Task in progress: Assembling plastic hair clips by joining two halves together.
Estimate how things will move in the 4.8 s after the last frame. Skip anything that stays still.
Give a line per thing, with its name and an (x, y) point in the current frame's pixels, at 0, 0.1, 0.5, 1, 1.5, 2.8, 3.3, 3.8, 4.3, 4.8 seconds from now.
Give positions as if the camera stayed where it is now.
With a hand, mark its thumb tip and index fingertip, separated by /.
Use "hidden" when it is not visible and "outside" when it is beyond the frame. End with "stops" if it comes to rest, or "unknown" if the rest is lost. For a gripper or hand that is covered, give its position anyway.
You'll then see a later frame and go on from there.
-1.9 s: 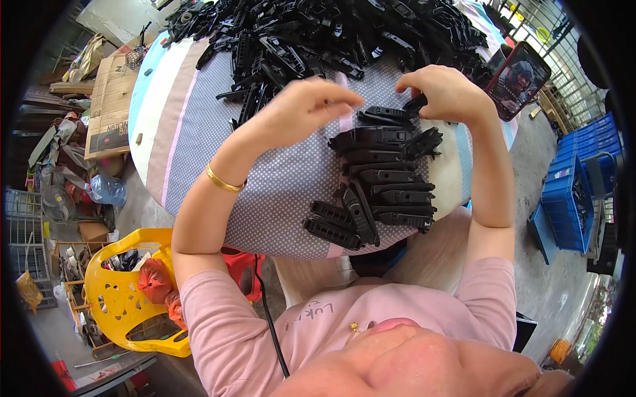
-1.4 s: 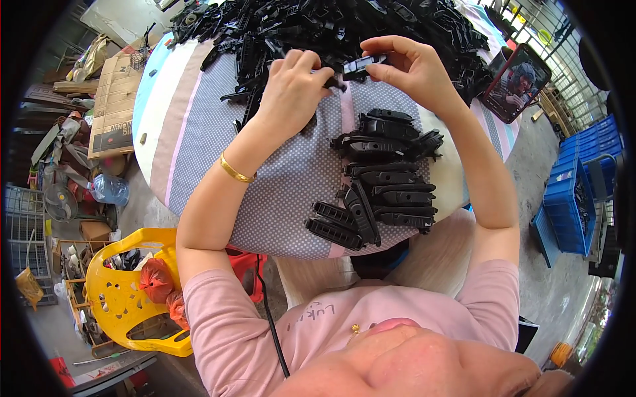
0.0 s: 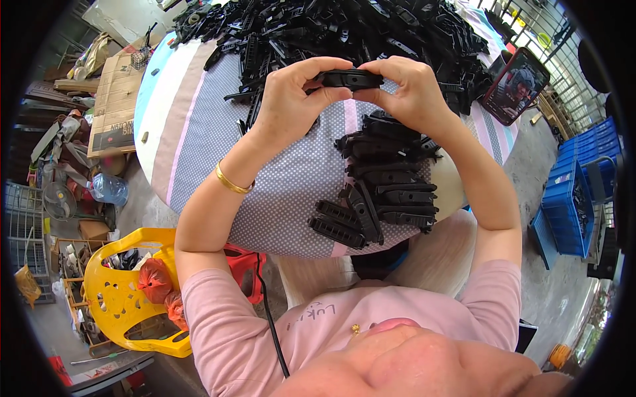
black hair clip base: (348, 80) (347, 81) (379, 143) (318, 169) stops
black hair clip base: hidden hidden hidden (317, 107) (320, 86) (342, 90) (348, 88) (405, 145) stops
black hair clip cover: hidden hidden (426, 92) (359, 68) (374, 66) (345, 80) (349, 82) hidden hidden hidden
black hair clip base: hidden hidden hidden hidden hidden hidden hidden (313, 107) (311, 68) (319, 77)
black hair clip cover: hidden hidden hidden hidden hidden hidden hidden (362, 77) (362, 97) (342, 77)
left hand: (345, 93)/(349, 66) (346, 99)/(349, 73) (359, 152)/(370, 124) (308, 116)/(317, 98) (306, 98)/(309, 91) (337, 102)/(339, 73) (343, 111)/(349, 84) (309, 111)/(317, 97) (298, 59)/(311, 55) (310, 63)/(321, 65)
right hand: (362, 95)/(363, 66) (373, 89)/(374, 65) (419, 104)/(433, 76) (355, 90)/(356, 48) (381, 79)/(368, 61) (353, 107)/(348, 68) (367, 87)/(357, 65) (362, 85)/(361, 68) (372, 109)/(355, 89) (355, 88)/(338, 68)

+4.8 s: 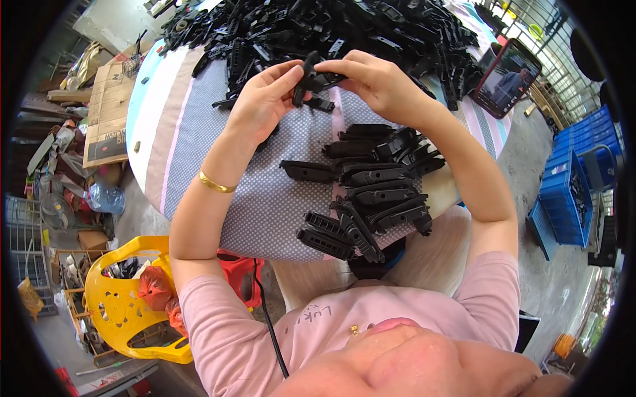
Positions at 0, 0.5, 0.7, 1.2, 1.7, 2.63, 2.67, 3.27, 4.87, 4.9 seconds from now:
black hair clip base: (304, 79) (320, 90) (329, 96) (332, 90) (382, 165) stops
black hair clip base: (319, 103) hidden hidden hidden (318, 102) (310, 81) (310, 81) (331, 86) hidden hidden
black hair clip cover: hidden hidden hidden hidden (346, 72) (325, 74) (325, 75) (326, 75) hidden hidden
left hand: (295, 65)/(307, 66) (319, 90)/(322, 81) (324, 104)/(323, 77) (328, 105)/(330, 78) (314, 103)/(320, 88) (296, 66)/(314, 65) (297, 67)/(314, 65) (321, 92)/(319, 68) (325, 83)/(324, 63) (325, 84)/(324, 64)
right hand: (341, 89)/(323, 68) (335, 99)/(327, 75) (336, 102)/(328, 59) (346, 103)/(337, 75) (357, 77)/(346, 61) (330, 81)/(331, 72) (330, 82)/(330, 72) (335, 109)/(331, 70) (339, 87)/(338, 65) (339, 88)/(338, 66)

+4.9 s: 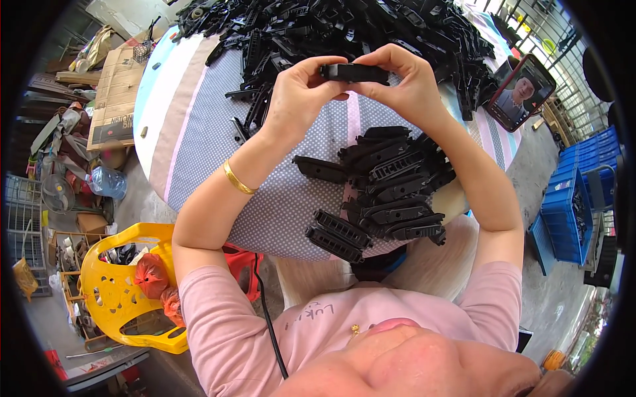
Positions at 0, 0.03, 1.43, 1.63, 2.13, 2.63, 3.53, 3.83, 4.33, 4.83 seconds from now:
black plastic hair clip: (354, 72) (353, 73) (382, 133) (382, 133) (382, 133) (382, 133) (382, 133) (382, 133) hidden hidden
black hair clip base: hidden hidden hidden hidden (350, 71) (333, 59) (354, 74) (352, 88) (384, 136) (384, 136)
black hair clip cover: hidden hidden (410, 82) (401, 82) (387, 53) (361, 63) (354, 66) (352, 81) hidden hidden
left hand: (345, 82)/(345, 62) (345, 83)/(344, 62) (302, 74)/(314, 55) (281, 72)/(295, 53) (338, 77)/(353, 61) (336, 52)/(344, 53) (350, 81)/(349, 57) (320, 105)/(314, 53) (314, 117)/(303, 73) (347, 88)/(343, 58)
right hand: (359, 87)/(360, 65) (359, 88)/(360, 66) (415, 90)/(418, 74) (412, 94)/(411, 76) (381, 65)/(384, 46) (367, 76)/(370, 52) (359, 95)/(360, 67) (359, 101)/(354, 79) (358, 86)/(356, 74) (362, 82)/(355, 69)

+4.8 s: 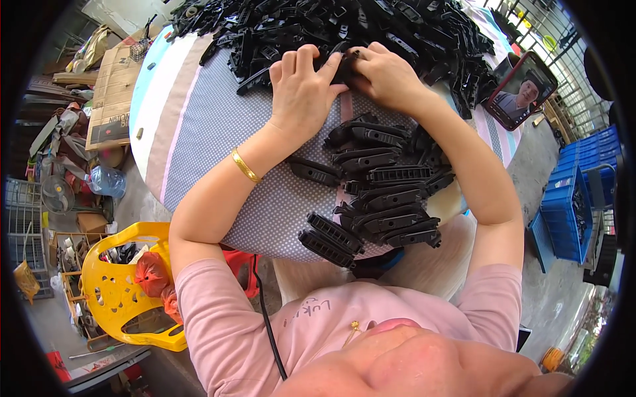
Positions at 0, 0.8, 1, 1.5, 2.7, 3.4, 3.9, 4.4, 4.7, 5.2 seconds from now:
black hair clip base: hidden (314, 52) (335, 60) (338, 84) hidden hidden hidden hidden hidden hidden
black hair clip cover: hidden (369, 55) (369, 40) (343, 67) hidden hidden hidden hidden hidden hidden
black hair clip base: hidden hidden hidden hidden hidden (313, 54) (315, 68) (321, 82) (333, 85) (343, 84)
black hair clip cover: hidden hidden hidden hidden hidden (379, 51) (359, 37) (346, 70) stops
left hand: (341, 86)/(336, 56) (316, 61)/(315, 50) (317, 61)/(325, 57) (342, 99)/(335, 69) (379, 164)/(391, 134) (309, 67)/(310, 48) (311, 68)/(324, 59) (312, 64)/(327, 76) (330, 78)/(333, 77) (340, 96)/(340, 69)
right hand: (356, 80)/(350, 66) (381, 46)/(387, 45) (389, 33)/(392, 35) (354, 69)/(360, 70) (346, 98)/(343, 81) (382, 53)/(380, 40) (380, 54)/(379, 44) (358, 79)/(353, 67) (354, 91)/(343, 74) (359, 98)/(354, 71)

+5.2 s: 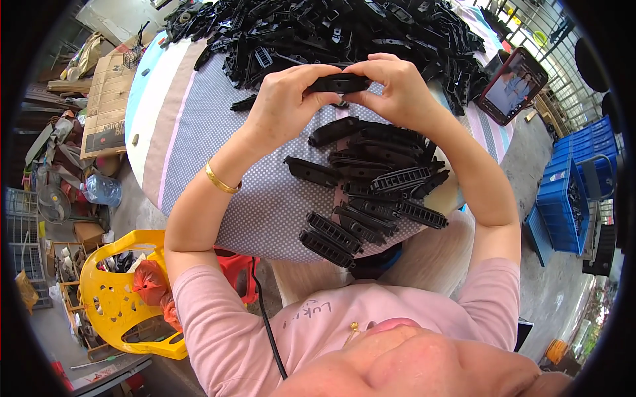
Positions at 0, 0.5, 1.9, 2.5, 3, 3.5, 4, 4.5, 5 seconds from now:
black hair clip base: (339, 84) (354, 181) stops
black plastic hair clip: hidden hidden (341, 87) (363, 139) (363, 139) (363, 139) hidden hidden hidden
black hair clip cover: hidden hidden hidden (391, 59) (374, 64) (349, 75) (349, 71) (340, 63) (338, 64)
left hand: (335, 97)/(334, 71) (344, 103)/(354, 98) (336, 100)/(335, 73) (353, 110)/(353, 86) (323, 72)/(321, 65) (338, 85)/(327, 64) (351, 89)/(333, 57) (343, 73)/(336, 56) (332, 82)/(332, 55)
right hand: (353, 99)/(348, 73) (400, 47)/(393, 30) (353, 106)/(348, 72) (402, 50)/(387, 35) (372, 70)/(377, 55) (347, 80)/(349, 66) (356, 59)/(352, 50) (353, 66)/(350, 51) (350, 91)/(350, 62)

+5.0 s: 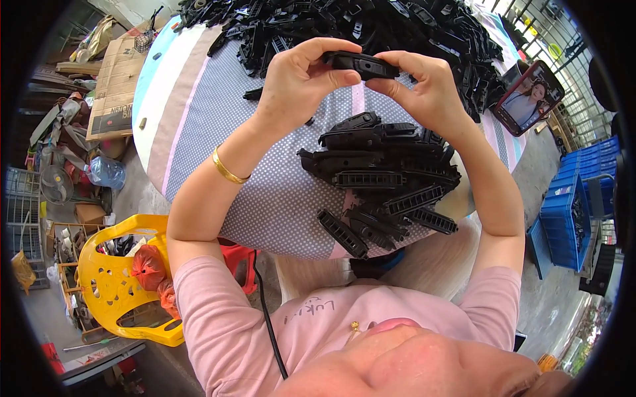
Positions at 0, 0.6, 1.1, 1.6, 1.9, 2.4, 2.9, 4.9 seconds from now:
black hair clip base: (362, 66) (368, 123) (371, 121) (371, 121) (371, 121) (371, 121) (371, 121) hidden
black hair clip base: hidden (321, 98) (350, 91) (347, 85) (340, 65) (335, 66) (317, 66) (373, 126)
black hair clip cover: hidden hidden (411, 70) (393, 64) (381, 62) (378, 55) (388, 56) hidden
left hand: (354, 77)/(356, 49) (317, 105)/(295, 78) (335, 96)/(346, 85) (335, 95)/(350, 78) (338, 65)/(339, 46) (327, 58)/(334, 47) (323, 61)/(325, 47) (345, 85)/(341, 63)
right hand: (372, 88)/(373, 59) (387, 108)/(378, 99) (421, 72)/(411, 60) (395, 76)/(394, 56) (372, 79)/(371, 59) (379, 68)/(373, 38) (385, 55)/(376, 48) (399, 81)/(399, 66)

